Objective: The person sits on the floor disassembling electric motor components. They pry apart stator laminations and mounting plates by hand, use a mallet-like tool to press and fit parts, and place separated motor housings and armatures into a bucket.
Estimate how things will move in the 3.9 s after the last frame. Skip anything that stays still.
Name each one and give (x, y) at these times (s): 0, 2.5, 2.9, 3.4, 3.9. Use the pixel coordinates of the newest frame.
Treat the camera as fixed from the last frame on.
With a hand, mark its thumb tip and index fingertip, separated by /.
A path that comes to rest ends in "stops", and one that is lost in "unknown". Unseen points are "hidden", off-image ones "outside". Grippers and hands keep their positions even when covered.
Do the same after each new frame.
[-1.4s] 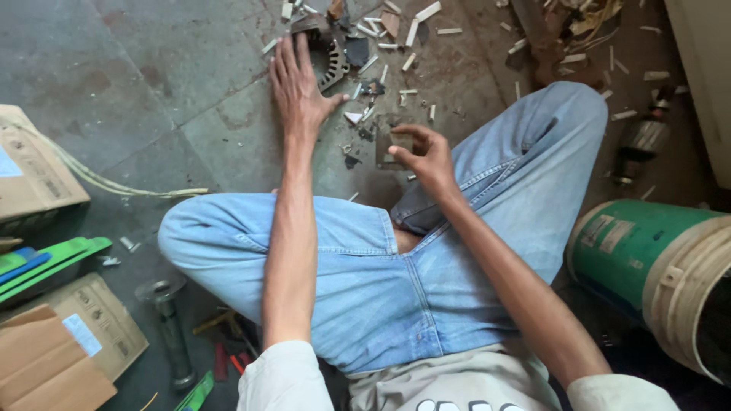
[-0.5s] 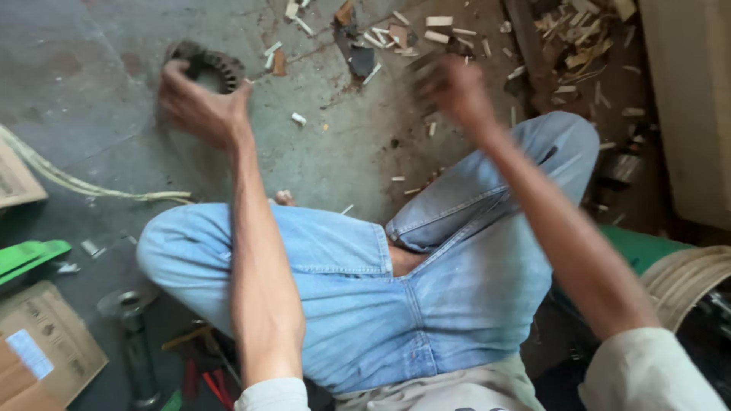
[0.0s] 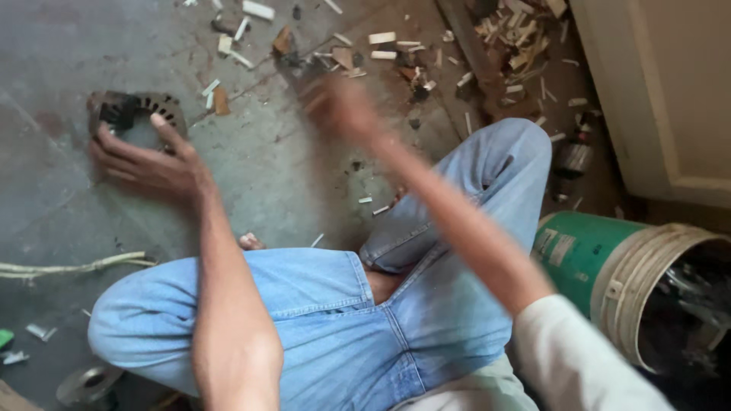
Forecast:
E-shaped metal plate: (311, 85) outside (315, 255) (393, 99) (416, 76)
left hand: (149, 107)/(90, 117) (165, 124)/(118, 132) (163, 128)/(118, 134) (162, 133)/(117, 136) (159, 133)/(115, 135)
right hand: (315, 101)/(299, 87) outside (334, 253)/(324, 244) (415, 111)/(406, 106) (437, 77)/(433, 76)

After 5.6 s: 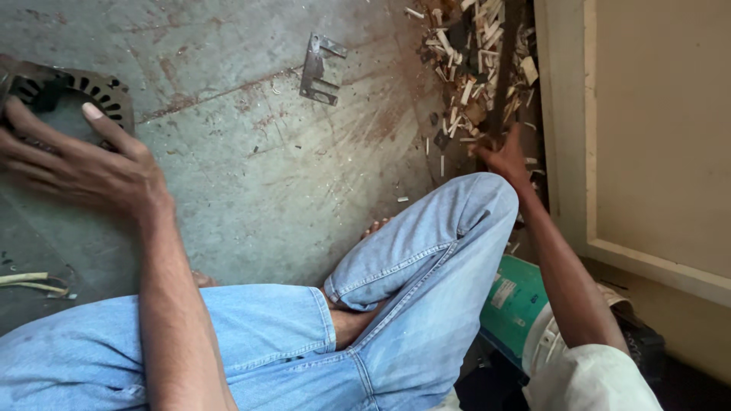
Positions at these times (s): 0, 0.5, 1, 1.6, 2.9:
E-shaped metal plate: (321, 69) (321, 69) (321, 69) (321, 69) (353, 97)
wooden-handled hand saw: (505, 74) (505, 71) (432, 106) (440, 83) (458, 68)
left hand: (86, 115)/(15, 107) (90, 118)/(17, 108) (90, 120)/(17, 106) (93, 118)/(17, 105) (99, 99)/(9, 98)
right hand: (470, 145)/(496, 121) (479, 143)/(484, 147) (462, 152)/(472, 147) (456, 133)/(465, 128) (355, 129)/(373, 80)

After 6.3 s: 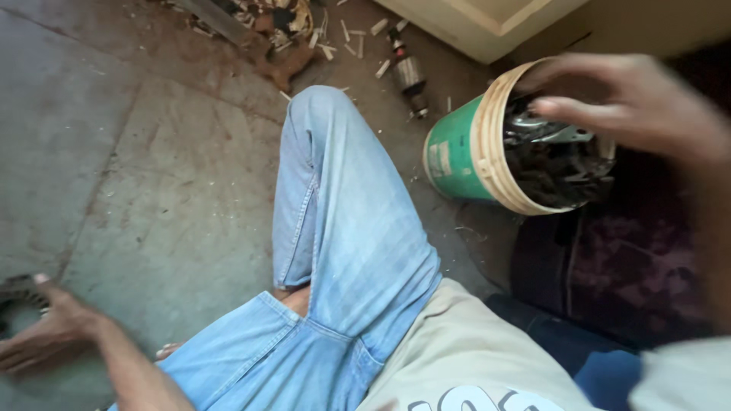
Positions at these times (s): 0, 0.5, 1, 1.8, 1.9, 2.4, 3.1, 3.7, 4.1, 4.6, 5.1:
slotted motor stator core: (19, 312) (86, 250) (124, 236) (130, 236) stops
bunch of dark lamination pieces: hidden (51, 243) (89, 227) (80, 169) (80, 169) (98, 176) (530, 94) (530, 101) (527, 115) (543, 101) (536, 106)
left hand: (38, 278)/outside (123, 241)/(16, 260) (105, 241)/(84, 254) (131, 198)/(56, 199) (126, 184)/(50, 183) (95, 174)/(72, 174) (502, 126)/(516, 113) (527, 174)/(523, 118) (526, 154)/(525, 117) (538, 153)/(538, 113) (532, 134)/(530, 97)
right hand: (547, 117)/(550, 93) (374, 211)/(375, 188) (323, 209)/(317, 196) (320, 206)/(318, 198) (318, 205)/(316, 196) (315, 206)/(314, 196) (309, 215)/(310, 205) (311, 215)/(311, 207) (300, 219)/(300, 210) stops

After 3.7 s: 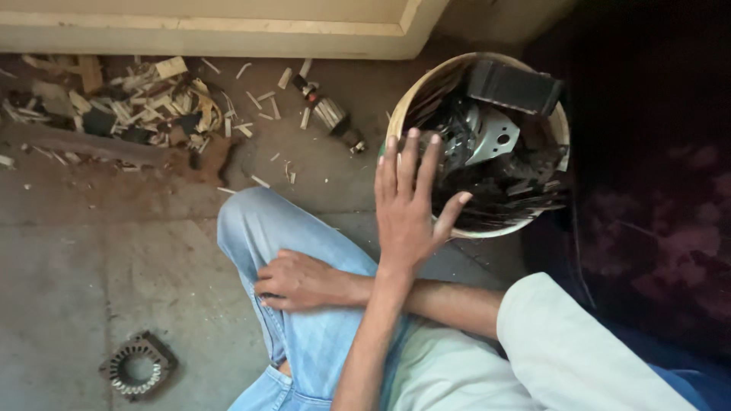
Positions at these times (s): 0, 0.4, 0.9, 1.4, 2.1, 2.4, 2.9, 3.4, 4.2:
bunch of dark lamination pieces: (428, 120) (429, 138) (432, 126) (436, 125) hidden hidden hidden hidden hidden
metal mallet with disc head: outside outside outside outside outside outside outside outside (227, 283)
left hand: (466, 193)/(430, 139) (453, 174)/(430, 139) (461, 176)/(435, 139) (453, 150)/(427, 114) (429, 210)/(376, 167) (269, 363)/(239, 373) outside outside (172, 334)/(109, 377)
right hand: (275, 297)/(274, 287) (266, 305)/(265, 294) (270, 303)/(269, 292) (268, 304)/(269, 293) (278, 295)/(274, 286) (280, 256)/(278, 249) (272, 245)/(274, 239) (262, 342)/(256, 331) (260, 304)/(271, 292)

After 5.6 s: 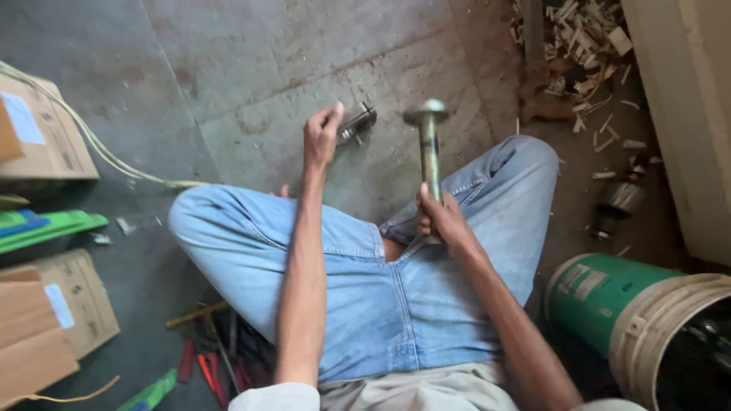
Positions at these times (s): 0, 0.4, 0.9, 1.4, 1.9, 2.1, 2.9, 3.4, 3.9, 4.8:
slotted motor stator core: (353, 124) (352, 122) (361, 121) (370, 122) (370, 122) (366, 123) (364, 123) (366, 119) (365, 122) (357, 121)
metal mallet with disc head: (429, 162) (385, 139) (389, 159) (402, 157) (406, 159) (400, 159) (405, 160) (392, 177) (395, 154) (407, 150)
left hand: (339, 99)/(338, 118) (316, 90)/(353, 112) (313, 89)/(360, 114) (331, 89)/(365, 109) (323, 86)/(361, 112) (323, 84)/(363, 111) (311, 85)/(365, 109) (314, 84)/(365, 109) (312, 84)/(367, 109) (307, 82)/(362, 111)
right hand: (423, 186)/(424, 205) (407, 164)/(413, 187) (412, 176)/(418, 196) (427, 178)/(427, 206) (432, 185)/(421, 212) (422, 180)/(413, 210) (426, 179)/(419, 209) (417, 197)/(427, 225) (424, 179)/(428, 203) (430, 177)/(429, 201)

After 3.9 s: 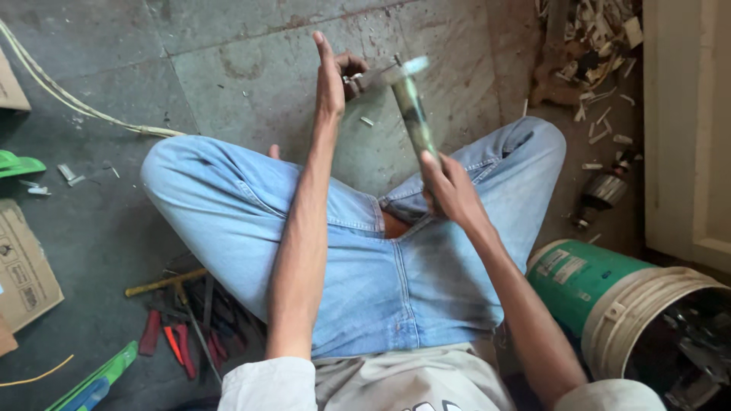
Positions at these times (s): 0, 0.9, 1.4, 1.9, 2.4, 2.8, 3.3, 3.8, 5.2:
slotted motor stator core: (369, 81) (362, 79) (369, 73) (363, 81) (367, 99) (366, 79) (359, 78) (358, 81) (357, 74)
metal mallet with disc head: (416, 122) (431, 119) (435, 136) (434, 135) (436, 133) (436, 133) (432, 117) (417, 118) (398, 126)
left hand: (314, 26)/(369, 67) (310, 23)/(365, 68) (351, 48)/(352, 74) (359, 44)/(355, 78) (387, 129)/(369, 95) (368, 87)/(355, 82) (360, 55)/(352, 80) (332, 35)/(354, 70) (316, 21)/(359, 69)
right hand: (429, 152)/(428, 178) (436, 151)/(429, 176) (443, 156)/(432, 182) (442, 152)/(427, 177) (444, 149)/(430, 175) (444, 149)/(429, 176) (444, 146)/(428, 170) (432, 149)/(423, 174) (415, 147)/(416, 173)

